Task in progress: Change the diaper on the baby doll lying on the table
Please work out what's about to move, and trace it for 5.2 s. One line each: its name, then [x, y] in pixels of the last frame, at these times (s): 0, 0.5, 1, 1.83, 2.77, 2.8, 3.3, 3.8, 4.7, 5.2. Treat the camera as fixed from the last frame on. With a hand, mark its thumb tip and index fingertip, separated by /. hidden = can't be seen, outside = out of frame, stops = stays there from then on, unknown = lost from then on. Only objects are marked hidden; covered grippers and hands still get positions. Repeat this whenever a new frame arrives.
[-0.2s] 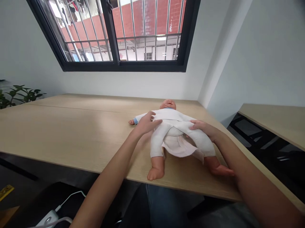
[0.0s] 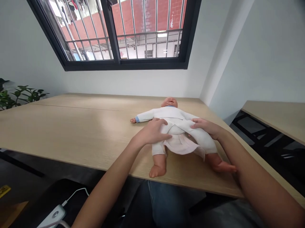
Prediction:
white patterned diaper: [181, 143] [177, 143] [177, 138] [172, 124] [172, 119] [172, 118] [170, 126] [172, 127] [174, 136] [172, 137]
left hand: [168, 133]/[167, 124] [159, 146]/[165, 141] [158, 137]/[166, 142] [162, 121]/[165, 120] [164, 110]/[165, 111] [164, 111]/[165, 111] [155, 114]/[154, 114] [173, 127]/[176, 121] [176, 129]/[178, 131] [184, 128]/[190, 128]
right hand: [190, 128]/[187, 125] [195, 135]/[188, 127] [199, 142]/[189, 133] [184, 118]/[180, 116] [181, 109]/[177, 110] [181, 110]/[177, 111] [175, 120]/[176, 120] [179, 118]/[181, 121] [194, 136]/[195, 136] [192, 134]/[193, 134]

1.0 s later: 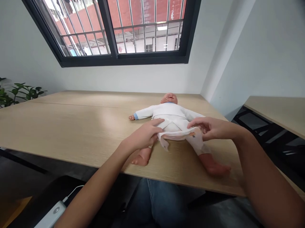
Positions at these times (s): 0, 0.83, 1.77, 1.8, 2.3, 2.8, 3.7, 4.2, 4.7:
white patterned diaper: [177, 135] [172, 120] [171, 115] [171, 115] [170, 122] [172, 124] [174, 132] [172, 134] [171, 135]
left hand: [157, 134]/[165, 139] [161, 118]/[165, 116] [163, 106]/[164, 107] [163, 107]/[165, 108] [154, 111]/[153, 110] [173, 123]/[176, 118] [176, 126]/[178, 128] [184, 124]/[191, 125] [189, 127]/[189, 129]
right hand: [200, 139]/[189, 129] [184, 114]/[180, 112] [181, 105]/[177, 106] [181, 106]/[177, 107] [175, 116]/[176, 116] [179, 114]/[181, 118] [195, 133]/[196, 133] [193, 131]/[194, 130] [192, 130]/[193, 130]

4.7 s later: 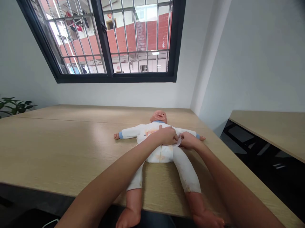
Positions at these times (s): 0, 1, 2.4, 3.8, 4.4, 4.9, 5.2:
left hand: [177, 142]/[178, 144] [180, 149]/[174, 144] [177, 148]/[176, 137] [147, 136]/[138, 139] [145, 132]/[140, 134] unknown
right hand: [181, 146]/[183, 146] [182, 148]/[185, 148] [167, 137]/[171, 142] [166, 137]/[177, 141] [167, 132]/[173, 137] [142, 138]/[149, 142] [143, 139]/[149, 141]

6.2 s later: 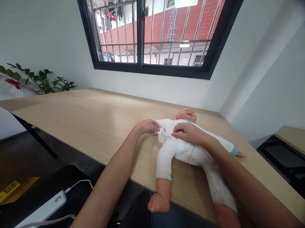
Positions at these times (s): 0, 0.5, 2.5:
right hand: [174, 134]/[175, 137] [170, 137]/[168, 143] [198, 143]/[202, 142]

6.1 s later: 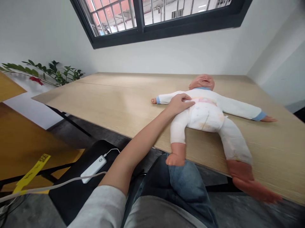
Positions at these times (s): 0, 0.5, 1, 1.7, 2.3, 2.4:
left hand: [192, 103]/[190, 101] [183, 98]/[180, 103] [184, 98]/[178, 104] [185, 109]/[176, 111] [189, 113]/[198, 106] [189, 111]/[197, 108]
right hand: [174, 98]/[182, 104] [220, 87]/[216, 94] [214, 100]/[220, 108] [223, 120]/[222, 120] [216, 120]/[223, 119] [215, 118]/[224, 117]

